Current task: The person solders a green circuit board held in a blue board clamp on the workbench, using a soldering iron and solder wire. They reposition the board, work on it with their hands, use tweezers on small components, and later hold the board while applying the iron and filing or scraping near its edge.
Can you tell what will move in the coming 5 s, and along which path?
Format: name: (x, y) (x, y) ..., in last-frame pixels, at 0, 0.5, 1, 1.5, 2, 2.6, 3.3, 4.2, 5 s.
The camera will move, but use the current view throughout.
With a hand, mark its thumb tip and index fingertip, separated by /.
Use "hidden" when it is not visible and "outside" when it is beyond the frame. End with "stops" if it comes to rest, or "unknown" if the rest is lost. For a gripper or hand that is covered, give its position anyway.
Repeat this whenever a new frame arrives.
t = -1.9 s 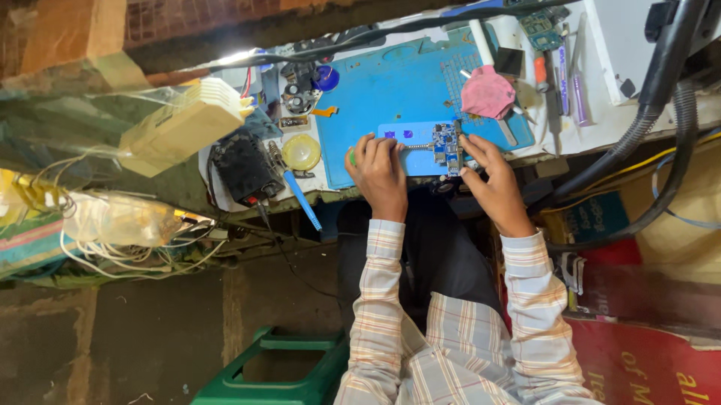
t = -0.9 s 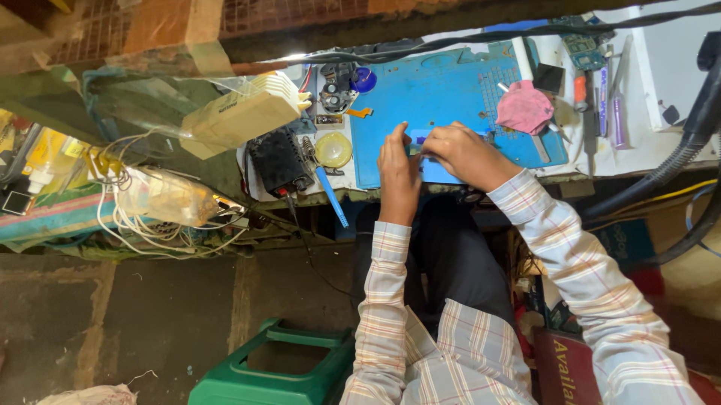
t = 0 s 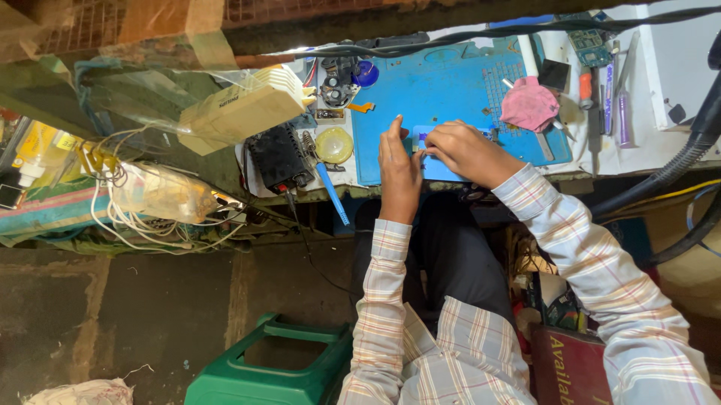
left hand: (423, 152)/(399, 116) (420, 151)/(406, 118) (422, 151)/(407, 121) (419, 155)/(419, 128) (419, 150)/(425, 139) (428, 149)/(425, 145) (425, 149)/(426, 143) (436, 152)/(431, 149) (433, 153)/(430, 147)
right hand: (424, 154)/(428, 146) (424, 158)/(427, 145) (440, 156)/(440, 148) (439, 152)/(437, 148) (442, 151)/(432, 146) (439, 160)/(434, 143) (437, 156)/(440, 146) (447, 160)/(445, 147) (458, 157)/(452, 153)

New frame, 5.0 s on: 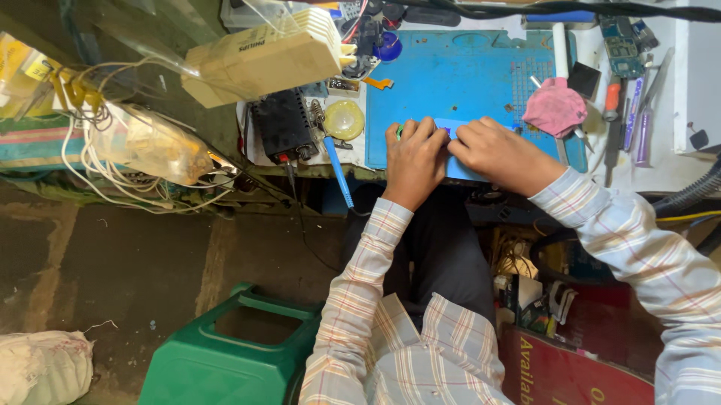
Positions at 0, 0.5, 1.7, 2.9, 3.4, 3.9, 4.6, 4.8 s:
metal tweezers: (656, 81) (656, 81) (656, 81) (656, 81) (656, 81) (656, 81) (597, 175) (581, 201)
left hand: (445, 148)/(444, 142) (444, 146)/(445, 141) (444, 177)/(443, 155) (429, 287)/(432, 272) (461, 279)/(470, 261) (465, 285)/(469, 278) (443, 263)/(443, 259) (443, 265)/(443, 261)
right hand: (470, 155)/(466, 151) (464, 155)/(463, 152) (495, 201)/(505, 166) (539, 166)/(544, 161) (475, 277)/(471, 275) (474, 282)/(466, 283) (639, 77)/(655, 60) (662, 69)/(677, 62)

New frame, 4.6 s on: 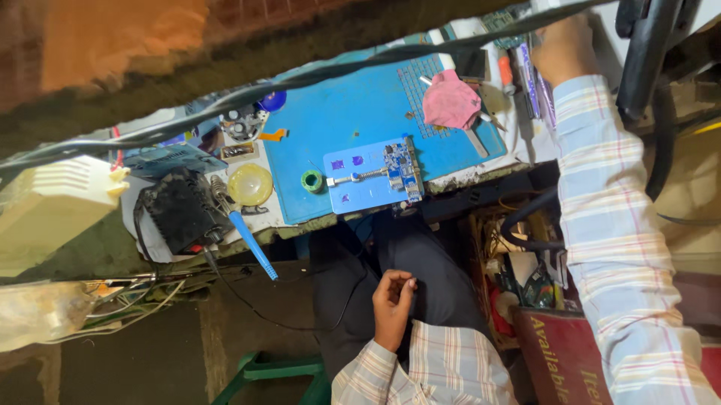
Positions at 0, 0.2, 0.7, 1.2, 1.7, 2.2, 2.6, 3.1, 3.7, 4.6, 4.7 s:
metal tweezers: (518, 152) (511, 183) (495, 258) (509, 323) (510, 328) (473, 328) (458, 322) (439, 302) (432, 298) (435, 320) (437, 321)
tiny metal component: hidden hidden hidden (436, 306) (459, 326) (454, 311) (448, 304) (461, 302) (453, 300) (470, 339) (470, 340)
left hand: (414, 279)/(413, 274) (415, 280)/(414, 276) (417, 282)/(417, 278) (433, 309)/(427, 302) (455, 332)/(447, 323) (468, 332)/(471, 319) (461, 330)/(460, 327) (455, 310)/(446, 303) (445, 303)/(436, 297) (458, 327)/(448, 317) (459, 327)/(448, 319)
right hand: (528, 36)/(535, 15) (543, 23)/(553, 12) (474, 262)/(476, 258) (499, 326)/(503, 315) (506, 339)/(509, 329) (491, 347)/(510, 344) (467, 331)/(475, 343) (445, 317)/(450, 307) (444, 317)/(444, 300) (482, 340)/(477, 335) (484, 339)/(476, 333)

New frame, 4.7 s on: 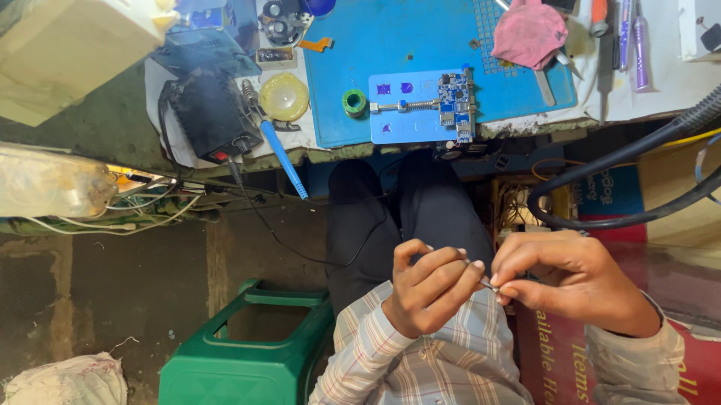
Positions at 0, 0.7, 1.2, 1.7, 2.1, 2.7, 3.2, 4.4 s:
blue-handled soldering iron: (276, 143) (276, 143) (276, 143) (276, 143) (276, 143) (296, 150) (261, 160) (379, 93)
metal tweezers: (466, 266) (466, 268) (456, 266) (421, 252) (388, 274) (346, 295) (345, 282) (351, 258)
tiny metal component: (496, 290) (492, 284) (481, 277) (437, 254) (403, 268) (353, 285) (350, 270) (358, 246)
left hand: (486, 276)/(478, 265) (483, 279)/(480, 268) (478, 276)/(476, 269) (443, 256)/(434, 250) (409, 272)/(402, 267) (361, 281)/(353, 279) (358, 272)/(351, 269) (363, 252)/(355, 247)
right hand: (509, 292)/(503, 285) (500, 285)/(499, 273) (469, 275)/(463, 256) (446, 260)/(430, 255) (429, 240)/(410, 237) (316, 175)/(309, 159) (267, 196)/(262, 180) (407, 106)/(410, 88)

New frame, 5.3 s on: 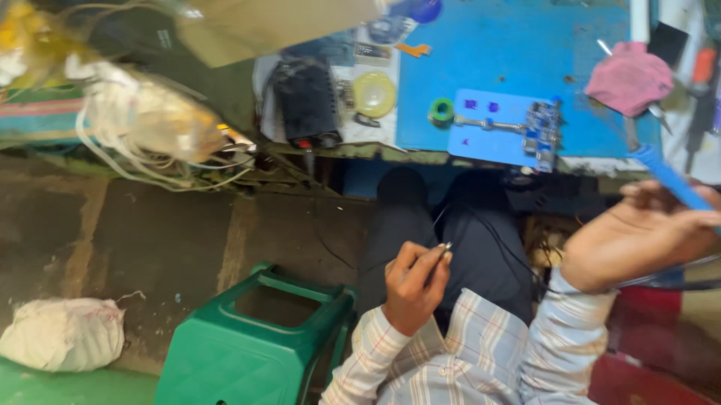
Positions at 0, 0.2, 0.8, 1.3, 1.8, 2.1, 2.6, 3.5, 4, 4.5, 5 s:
blue-handled soldering iron: (665, 174) outside (678, 240) (663, 241) (657, 241) (657, 241) (649, 239) (664, 194) stops
metal tweezers: (435, 255) (510, 248) (522, 207) (517, 198) stops
tiny metal component: (448, 245) (529, 242) (534, 196) (525, 185) stops
left hand: (447, 255)/(444, 247) (514, 254)/(512, 244) (524, 210)/(520, 203) (517, 203)/(514, 196) stops
right hand: (708, 224)/(697, 191) outside outside/(710, 268) outside/(707, 270) (716, 287)/(703, 270) (717, 286)/(702, 270) (709, 275)/(698, 261) (698, 207)/(701, 197) stops

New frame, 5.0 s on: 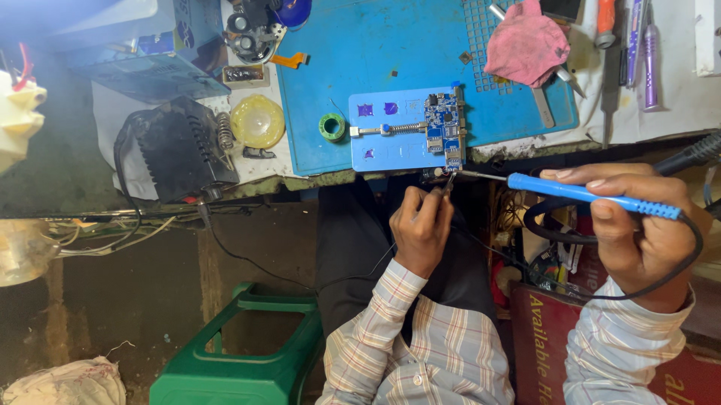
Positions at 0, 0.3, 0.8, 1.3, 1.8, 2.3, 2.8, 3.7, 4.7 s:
blue-handled soldering iron: (567, 191) (565, 192) (562, 193) (555, 195) (568, 187) (581, 164) (577, 168) (586, 173) (596, 249)
metal tweezers: (447, 188) (446, 187) (447, 186) (448, 187) (448, 186) (447, 186) (447, 187) (444, 189) (417, 235)
left hand: (448, 193)/(440, 192) (447, 195)/(439, 192) (446, 194)/(439, 190) (446, 194)/(440, 192) (447, 195)/(441, 192) (447, 194)/(441, 192) (446, 194)/(440, 193) (447, 197)/(441, 193) (424, 240)/(420, 236)
right hand: (602, 200)/(607, 183) (597, 201)/(602, 187) (584, 204)/(585, 190) (576, 206)/(579, 193) (597, 195)/(605, 181) (630, 166)/(627, 162) (628, 170)/(620, 165) (641, 173)/(639, 172) (640, 264)/(617, 258)

